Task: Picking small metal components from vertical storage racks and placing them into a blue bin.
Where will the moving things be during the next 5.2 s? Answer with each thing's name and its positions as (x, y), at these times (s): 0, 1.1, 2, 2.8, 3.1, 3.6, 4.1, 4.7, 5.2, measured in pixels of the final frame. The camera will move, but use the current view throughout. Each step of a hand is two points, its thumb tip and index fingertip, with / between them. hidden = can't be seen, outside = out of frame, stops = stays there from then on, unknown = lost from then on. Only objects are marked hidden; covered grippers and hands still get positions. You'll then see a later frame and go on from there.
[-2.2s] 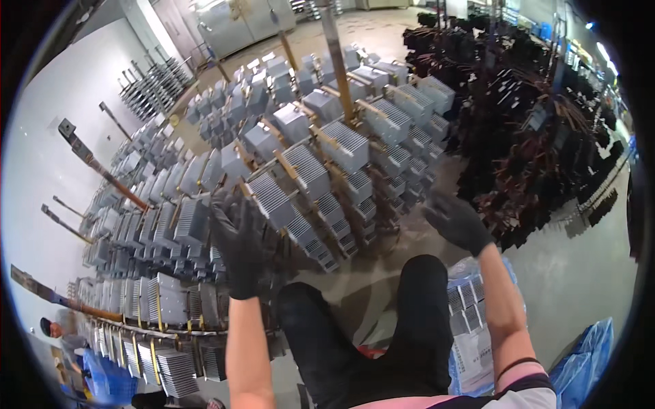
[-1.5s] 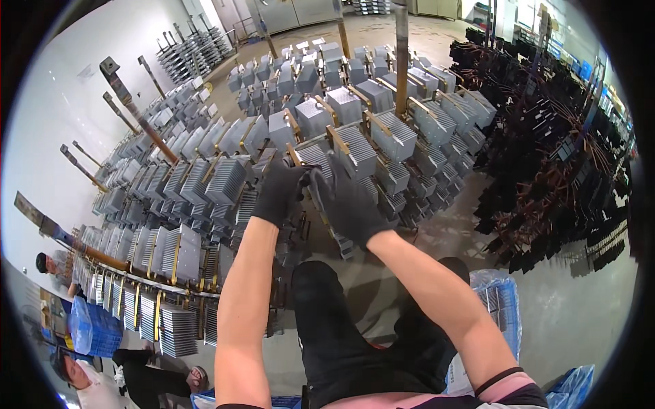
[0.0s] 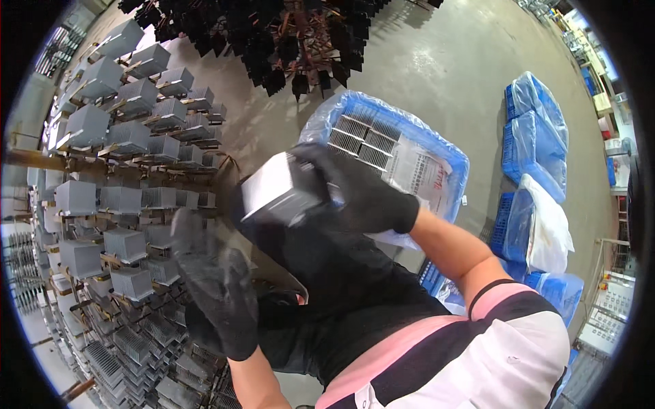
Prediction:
silver finned heat sink: (280, 190) hidden hidden (357, 191) stops
silver finned heat sink: (76, 256) (76, 256) (72, 240) (73, 246) (101, 278) (335, 170) (412, 146) hidden hidden
left hand: (197, 275)/(169, 250) (109, 314)/(87, 312) (75, 270)/(73, 250) (103, 303)/(85, 294) (129, 327)/(103, 314) (257, 232)/(218, 195) (194, 275)/(178, 257) (169, 295)/(146, 292) (66, 225)/(55, 203)
right hand: (305, 220)/(298, 153) (215, 205)/(197, 175) (78, 233)/(86, 244) (80, 245)/(82, 227) (110, 297)/(112, 270) (360, 195)/(356, 141) (412, 159)/(411, 139) (376, 142)/(373, 126) (78, 184)/(81, 176)

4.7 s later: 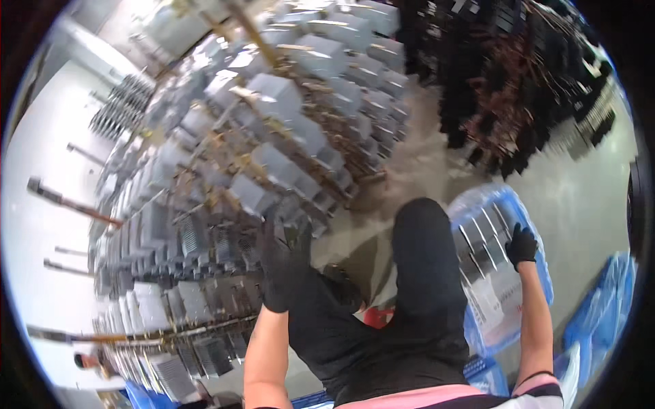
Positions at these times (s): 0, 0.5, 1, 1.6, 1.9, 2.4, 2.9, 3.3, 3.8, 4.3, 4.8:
silver finned heat sink: (274, 97) (282, 99) (281, 104) (295, 91) (303, 104) (419, 232) (520, 278) (518, 266) hidden hidden hidden
silver finned heat sink: (320, 56) (320, 56) (320, 56) (320, 56) (320, 56) (320, 56) (320, 56) (320, 56) (320, 56) (327, 58) (337, 58)
left hand: (297, 230)/(281, 211) (261, 104)/(266, 81) (274, 98)/(274, 100) (291, 130)/(286, 97) (293, 173)/(273, 145) (398, 240)/(397, 207) (331, 231)/(323, 207) (307, 251)/(325, 219) (336, 222)/(327, 200) (309, 57)/(317, 37) (329, 53)/(339, 43)
right hand: (508, 241)/(513, 227) (292, 88)/(293, 85) (284, 88)/(283, 102) (304, 65)/(280, 75) (318, 102)/(305, 104) (418, 259)/(438, 205) (513, 287)/(525, 268) (508, 275)/(525, 253) (501, 251)/(516, 233) (333, 75)/(338, 42) (336, 67)/(339, 46)

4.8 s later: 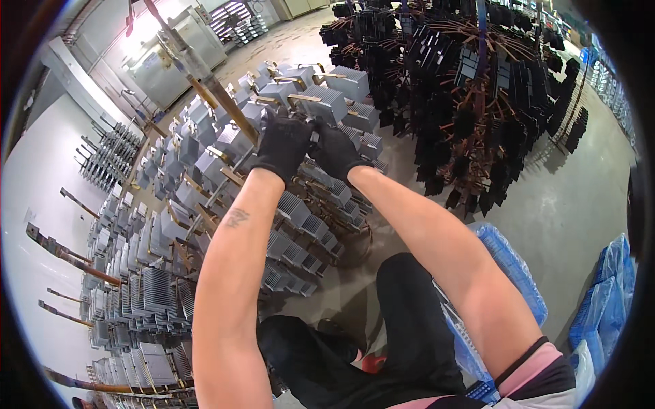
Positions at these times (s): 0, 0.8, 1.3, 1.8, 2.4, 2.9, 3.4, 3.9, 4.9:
silver finned heat sink: (310, 133) (484, 257) (494, 310) (496, 304) hidden hidden hidden hidden hidden
silver finned heat sink: (245, 264) (245, 264) (245, 264) (245, 264) (245, 264) (240, 260) (253, 261) (326, 306) (480, 311)
left hand: (302, 131)/(311, 120) (313, 298)/(313, 283) (326, 306)/(325, 294) (329, 304)/(329, 291) (239, 286)/(228, 274) (242, 269)/(238, 259) (248, 286)/(244, 269) (310, 305)/(306, 282) (308, 301)/(312, 287)
right hand: (309, 143)/(311, 121) (477, 277)/(488, 247) (492, 326)/(499, 305) (489, 316)/(502, 298) (399, 254)/(394, 232) (261, 274)/(254, 260) (273, 255)/(264, 261) (349, 326)/(348, 278) (475, 313)/(485, 293)

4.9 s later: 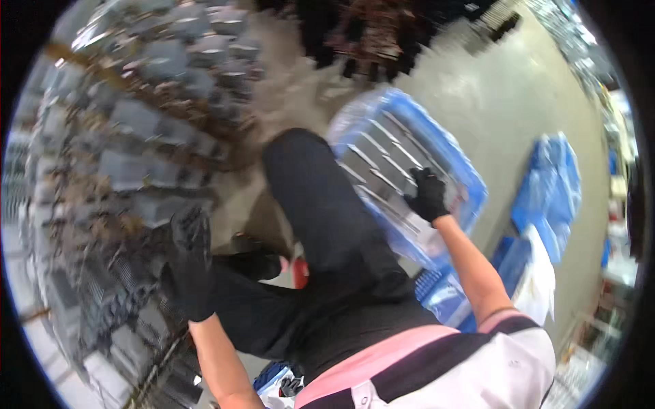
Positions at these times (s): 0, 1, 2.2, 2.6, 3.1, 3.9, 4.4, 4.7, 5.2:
silver finned heat sink: hidden (123, 159) (131, 157) (127, 158) (391, 122) (403, 210) (406, 204) hidden hidden
left hand: (192, 223)/(192, 203) (137, 170)/(138, 162) (135, 170)/(136, 167) (137, 196)/(129, 180) (187, 239)/(172, 224) (206, 235)/(195, 217) (198, 236)/(188, 214) (161, 202)/(145, 174) (143, 120)/(145, 124)
right hand: (406, 192)/(413, 168) (144, 176)/(128, 147) (148, 180)/(135, 141) (139, 180)/(135, 132) (387, 147)/(410, 109) (402, 226)/(411, 205) (404, 191)/(409, 166) (270, 123)/(263, 80) (149, 135)/(141, 105)

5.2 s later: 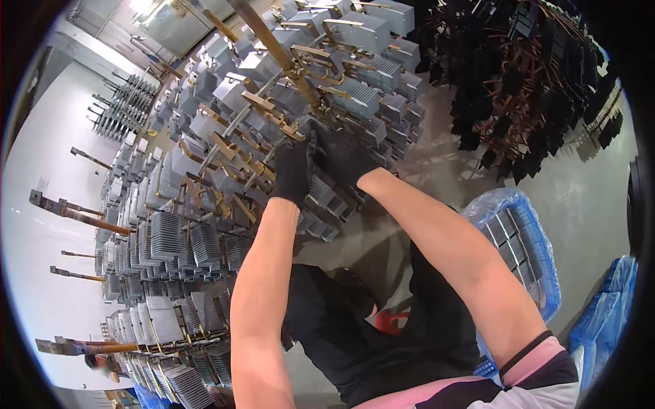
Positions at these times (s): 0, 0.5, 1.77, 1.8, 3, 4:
silver finned heat sink: (312, 133) (319, 147) (535, 301) (534, 303) (539, 290) hidden
left hand: (314, 142)/(311, 145) (312, 139)/(314, 144) (337, 255)/(336, 248) (338, 258)/(336, 248) (345, 262)/(342, 250) (300, 241)/(289, 222)
right hand: (315, 158)/(314, 127) (326, 149)/(322, 120) (531, 308)/(545, 297) (530, 311)/(544, 300) (537, 291)/(543, 283) (379, 68)/(390, 31)

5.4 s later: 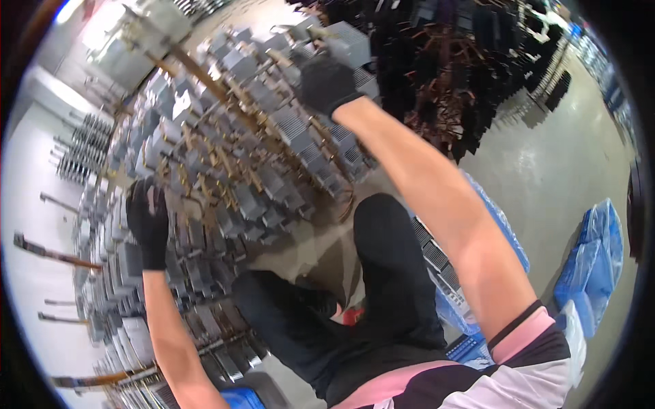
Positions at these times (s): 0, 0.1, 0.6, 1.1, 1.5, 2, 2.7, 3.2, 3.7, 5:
silver finned heat sink: hidden hidden (308, 55) (308, 59) (317, 56) (329, 53) (470, 187) (501, 278) (496, 267) hidden
metal rack with brass clips: (266, 138) (267, 139) (249, 134) (255, 135) (268, 129) (268, 118) (258, 137) stops
left hand: (160, 189)/(153, 177) (166, 174)/(153, 160) (284, 75)/(289, 57) (304, 69)/(298, 68) (317, 62)/(312, 63) (315, 62)/(313, 60) (276, 232)/(264, 212) (294, 237)/(288, 217) (296, 237)/(292, 219) (326, 134)/(326, 108)
right hand: (292, 78)/(299, 62) (294, 86)/(299, 61) (294, 84)/(300, 61) (309, 81)/(309, 78) (316, 77)/(312, 67) (325, 70)/(335, 43) (471, 208)/(486, 184) (494, 287)/(502, 272) (497, 277)/(505, 263) (375, 98)/(386, 50)

